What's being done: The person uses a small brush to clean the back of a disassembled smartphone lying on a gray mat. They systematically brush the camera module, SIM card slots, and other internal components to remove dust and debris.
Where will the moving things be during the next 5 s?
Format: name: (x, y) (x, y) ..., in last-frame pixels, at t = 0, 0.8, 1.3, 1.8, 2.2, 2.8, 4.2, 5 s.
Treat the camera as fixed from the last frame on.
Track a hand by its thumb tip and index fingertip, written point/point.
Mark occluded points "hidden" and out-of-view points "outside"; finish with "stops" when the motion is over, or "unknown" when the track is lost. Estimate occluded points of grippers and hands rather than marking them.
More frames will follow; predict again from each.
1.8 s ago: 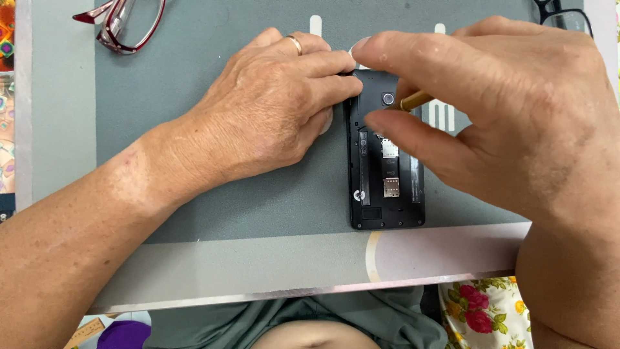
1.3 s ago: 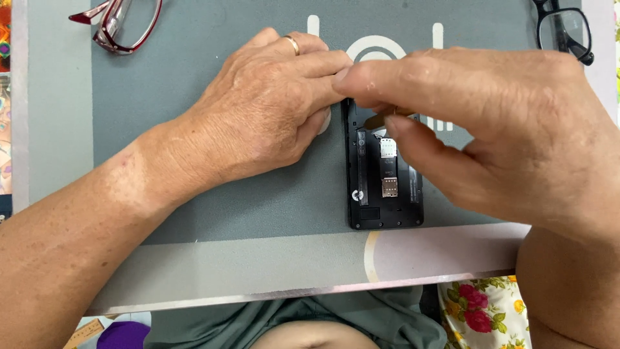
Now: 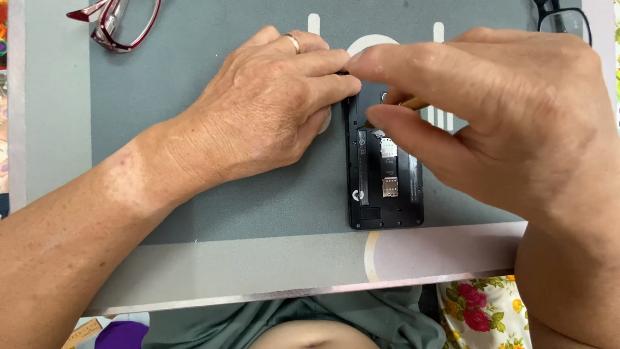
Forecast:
small brass-colored screwdriver: (413, 104) (376, 126) (405, 108) (376, 122) (402, 111) (407, 109) (407, 108) (434, 104)
right hand: (380, 87)/(366, 70) (368, 136)/(339, 107) (388, 98)/(357, 84) (384, 95)/(350, 96) (384, 92)/(360, 79) (389, 89)/(359, 72) (374, 92)/(365, 74) (399, 92)/(379, 67)

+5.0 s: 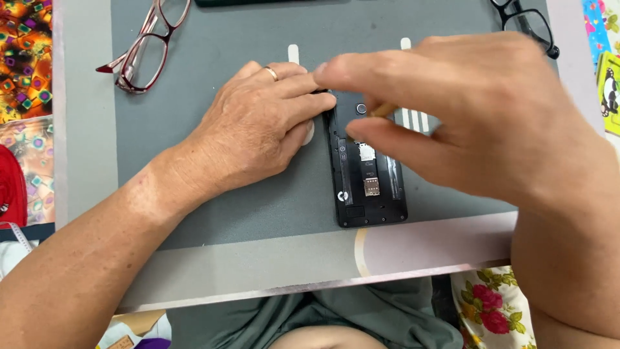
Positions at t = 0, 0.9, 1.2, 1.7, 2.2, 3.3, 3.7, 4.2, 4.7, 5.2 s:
small brass-colored screwdriver: (384, 111) (364, 129) (355, 134) (339, 142) (339, 150) (346, 142) (346, 140) (348, 136) (337, 147) (339, 144)
right hand: (355, 104)/(332, 86) (333, 120)/(325, 110) (337, 118)/(312, 122) (350, 110)/(299, 115) (359, 139)/(304, 138) (318, 135)/(309, 116) (326, 127)/(301, 108) (323, 131)/(302, 110) (364, 131)/(296, 135) (353, 129)/(315, 125)

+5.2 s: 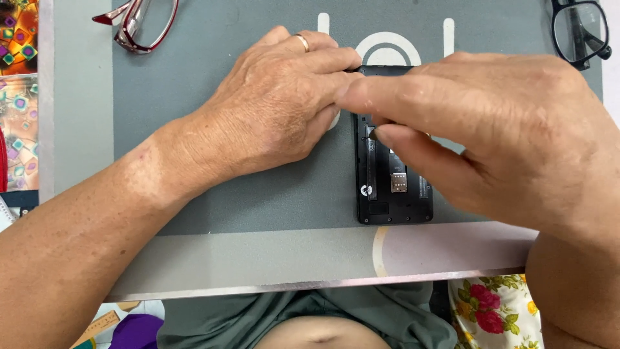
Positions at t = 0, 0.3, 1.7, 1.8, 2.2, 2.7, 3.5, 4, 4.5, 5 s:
small brass-colored screwdriver: (378, 133) (378, 134) hidden hidden hidden hidden hidden (481, 115) (529, 194) (519, 193)
left hand: (337, 93)/(356, 94) (341, 92)/(354, 93) (331, 90)/(360, 88) (332, 89)/(356, 88) (332, 90)/(356, 89) (335, 90)/(356, 90) (317, 93)/(360, 75) (331, 97)/(365, 75) (341, 126)/(390, 76) (341, 126)/(386, 78)
right hand: (395, 117)/(353, 107) (393, 118)/(354, 106) (371, 93)/(361, 93) (373, 94)/(361, 93) (371, 94)/(358, 94) (361, 108)/(342, 95) (385, 113)/(352, 81) (440, 105)/(461, 47) (519, 162)/(595, 136) (512, 162)/(566, 144)

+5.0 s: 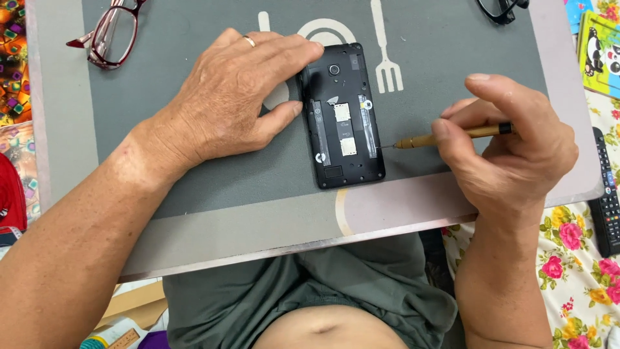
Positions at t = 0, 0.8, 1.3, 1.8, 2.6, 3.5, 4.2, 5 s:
small brass-colored screwdriver: (453, 136) (425, 127) (422, 140) (428, 136) (423, 141) (419, 138) (424, 137) (413, 137)
left hand: (292, 105)/(318, 54) (294, 104)/(311, 75) (293, 109)/(308, 78) stops
right hand: (447, 111)/(475, 82) (412, 108)/(386, 97) (426, 139)/(384, 119) (409, 135)/(395, 110) (413, 138)/(392, 116) (413, 133)/(385, 121) (406, 138)/(407, 85) (401, 137)/(376, 113)

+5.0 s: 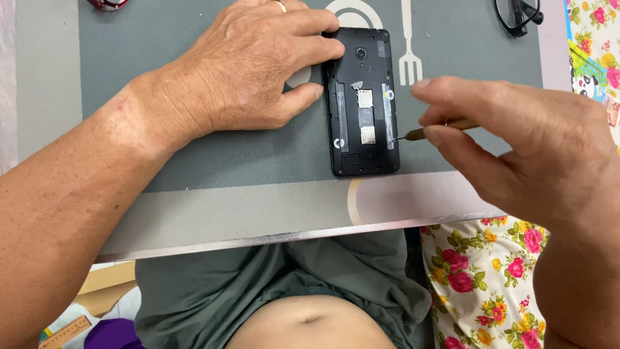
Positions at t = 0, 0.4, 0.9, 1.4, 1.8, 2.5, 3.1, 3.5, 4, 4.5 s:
left hand: (314, 89)/(336, 57) (313, 85)/(334, 55) (313, 85)/(333, 56) (311, 83)/(324, 62) (311, 83)/(326, 61) (313, 88)/(333, 57) (314, 87)/(328, 63) (316, 88)/(325, 64) (313, 87)/(328, 63) (313, 89)/(331, 60)
right hand: (437, 126)/(420, 98) (428, 117)/(427, 84) (458, 100)/(435, 79) (432, 123)/(410, 103) (440, 114)/(428, 89) (450, 88)/(445, 56) (411, 128)/(419, 83) (437, 125)/(418, 106) (445, 132)/(426, 94) (431, 127)/(435, 85)

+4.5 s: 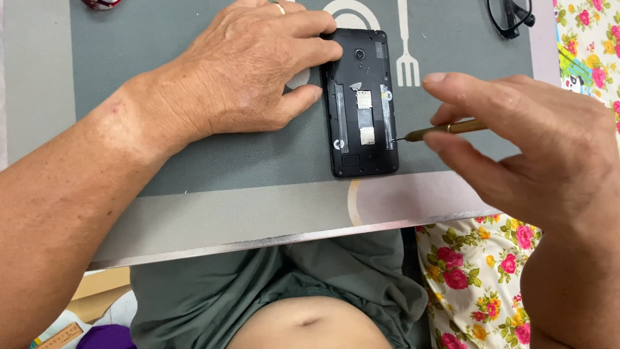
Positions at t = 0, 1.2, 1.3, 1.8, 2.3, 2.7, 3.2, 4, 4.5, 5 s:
small brass-colored screwdriver: (453, 128) (453, 131) (453, 131) (460, 137) (402, 167) (385, 173) (349, 175) stops
left hand: (312, 90)/(329, 61) (313, 91)/(330, 62) (312, 93)/(329, 63) (309, 83)/(324, 64) (309, 81)/(317, 67) (308, 82)/(315, 68) (311, 83)/(320, 65) (310, 83)/(313, 70) stops
right hand: (429, 128)/(434, 86) (437, 125)/(428, 99) (439, 125)/(428, 102) (447, 145)/(447, 97) (394, 165)/(387, 139) (369, 178)/(371, 144) (354, 189)/(344, 157) (384, 162)/(333, 161) (395, 168)/(344, 157) (369, 168)/(351, 146)

